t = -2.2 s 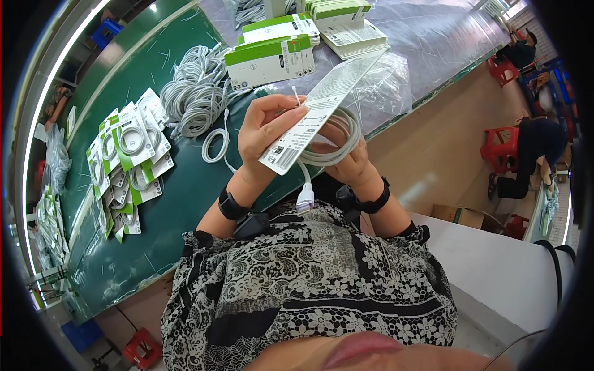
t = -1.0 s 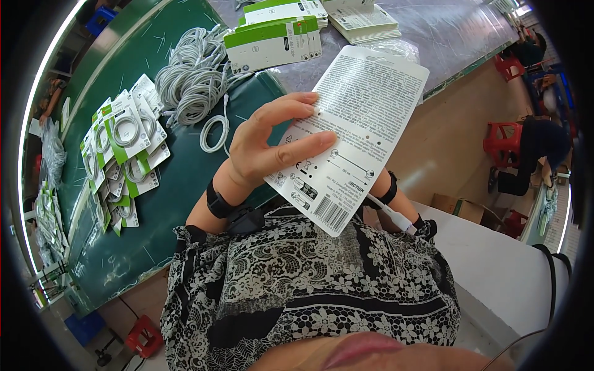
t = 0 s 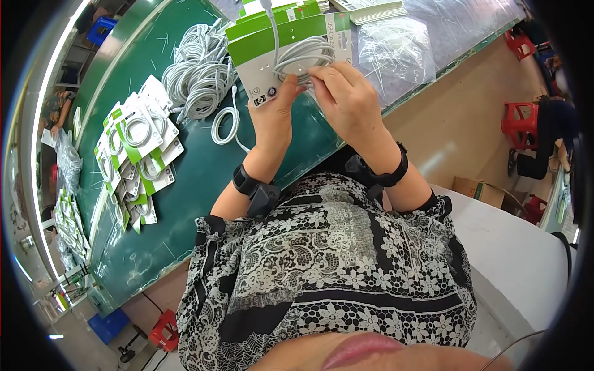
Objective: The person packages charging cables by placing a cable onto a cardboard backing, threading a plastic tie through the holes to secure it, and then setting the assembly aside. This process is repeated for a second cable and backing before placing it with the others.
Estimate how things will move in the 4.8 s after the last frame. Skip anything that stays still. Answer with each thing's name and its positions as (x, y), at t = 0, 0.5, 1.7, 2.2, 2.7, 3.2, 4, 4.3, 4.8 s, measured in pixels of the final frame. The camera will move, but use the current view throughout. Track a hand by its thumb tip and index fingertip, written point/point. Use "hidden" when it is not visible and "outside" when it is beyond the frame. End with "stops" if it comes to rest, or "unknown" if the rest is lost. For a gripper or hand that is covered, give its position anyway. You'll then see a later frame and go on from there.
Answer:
green and white cardboard backing: (290, 58) (290, 57) (299, 71) (311, 83) (290, 82) (293, 81) (318, 91) (302, 72) (338, 102)
coiled white charging cable: (304, 61) (310, 59) (297, 73) (303, 82) (293, 77) (300, 78) (316, 91) (305, 74) (335, 103)
thin white plastic tie: (303, 74) (308, 75) (303, 100) (306, 105) (294, 100) (299, 100) hidden hidden hidden
left hand: (292, 77)/(284, 63) (297, 76)/(291, 65) (284, 94)/(282, 80) (295, 102)/(291, 84) (278, 92)/(275, 76) (293, 102)/(284, 86) (310, 114)/(302, 91) (303, 103)/(294, 79) (302, 89)/(307, 78)
right hand: (318, 78)/(316, 71) (323, 78)/(317, 70) (336, 81)/(339, 67) (324, 94)/(322, 77) (356, 84)/(357, 68) (316, 103)/(315, 91) (333, 104)/(322, 91) (330, 113)/(322, 98) (366, 93)/(351, 91)

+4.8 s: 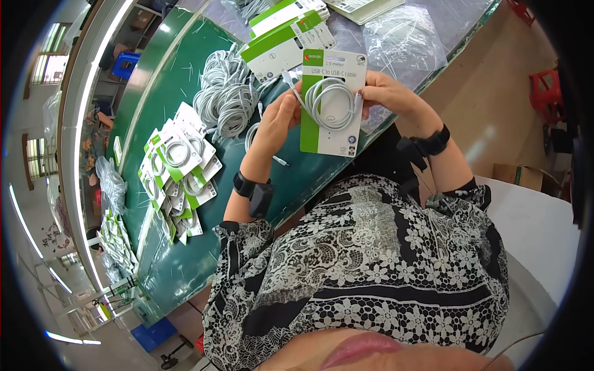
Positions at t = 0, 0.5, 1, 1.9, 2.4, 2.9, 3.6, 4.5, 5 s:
green and white cardboard backing: (332, 102) (342, 91) (324, 80) (332, 89) (300, 97) (295, 97) (234, 88) (216, 112) (217, 112)
coiled white charging cable: (330, 104) (342, 88) (333, 80) (337, 88) (302, 95) (295, 96) hidden hidden hidden
thin white plastic tie: hidden hidden hidden hidden (378, 74) (340, 83) (284, 92) (271, 103) (263, 111)
left hand: (295, 97)/(305, 87) (318, 96)/(327, 88) (315, 97)/(315, 84) (332, 102)/(328, 88) (291, 111)/(284, 99) (282, 115)/(278, 104) (250, 104)/(254, 99) (245, 103)/(244, 103) unknown
right hand: (355, 89)/(344, 90) (360, 70)/(363, 60) (344, 100)/(333, 88) (343, 101)/(343, 93) (384, 72)/(387, 69) (343, 81)/(345, 80) (311, 94)/(305, 88) unknown

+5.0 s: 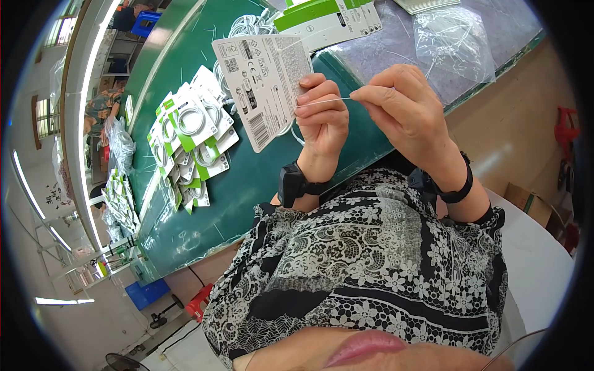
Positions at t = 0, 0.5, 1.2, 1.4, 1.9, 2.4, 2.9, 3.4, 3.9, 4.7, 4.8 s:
green and white cardboard backing: (263, 89) (263, 89) (356, 77) (354, 81) (334, 75) (344, 76) (363, 109) (384, 132) (377, 132) (363, 74) (358, 64)
coiled white charging cable: hidden hidden (349, 75) (349, 79) (344, 74) (355, 78) hidden hidden hidden (383, 79) (379, 67)
thin white plastic tie: (289, 48) (289, 49) (333, 52) (337, 58) (335, 54) (349, 55) (368, 65) (396, 81) (387, 64) (383, 51) (372, 40)
thin white plastic tie: (326, 101) (325, 101) (331, 123) (335, 124) (353, 123) (359, 126) (343, 89) hidden hidden (386, 119) (385, 90)
right hand: (373, 101)/(364, 93) (372, 101)/(363, 93) (363, 96)/(362, 78) (366, 96)/(365, 75) (375, 124)/(365, 115) (380, 108)/(360, 100) (372, 125)/(363, 118) (371, 136)/(366, 128) (366, 156)/(360, 152) (398, 112)/(409, 104) (396, 102)/(402, 97)

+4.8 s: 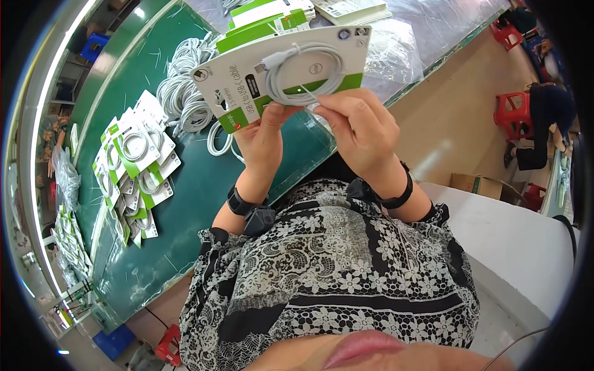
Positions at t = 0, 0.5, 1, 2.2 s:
green and white cardboard backing: (283, 74) (283, 82) (303, 91) (308, 135)
coiled white charging cable: (303, 74) (310, 76) (321, 86) hidden
thin white plastic tie: (297, 49) (307, 52) (302, 53) (296, 72)
thin white plastic tie: (309, 95) (318, 107) (322, 104) hidden
left hand: (277, 103)/(272, 81) (283, 107)/(269, 88) (291, 112)/(283, 95) (295, 146)/(277, 123)
right hand: (322, 106)/(327, 99) (333, 108)/(332, 101) (341, 112)/(339, 105) (315, 127)/(312, 113)

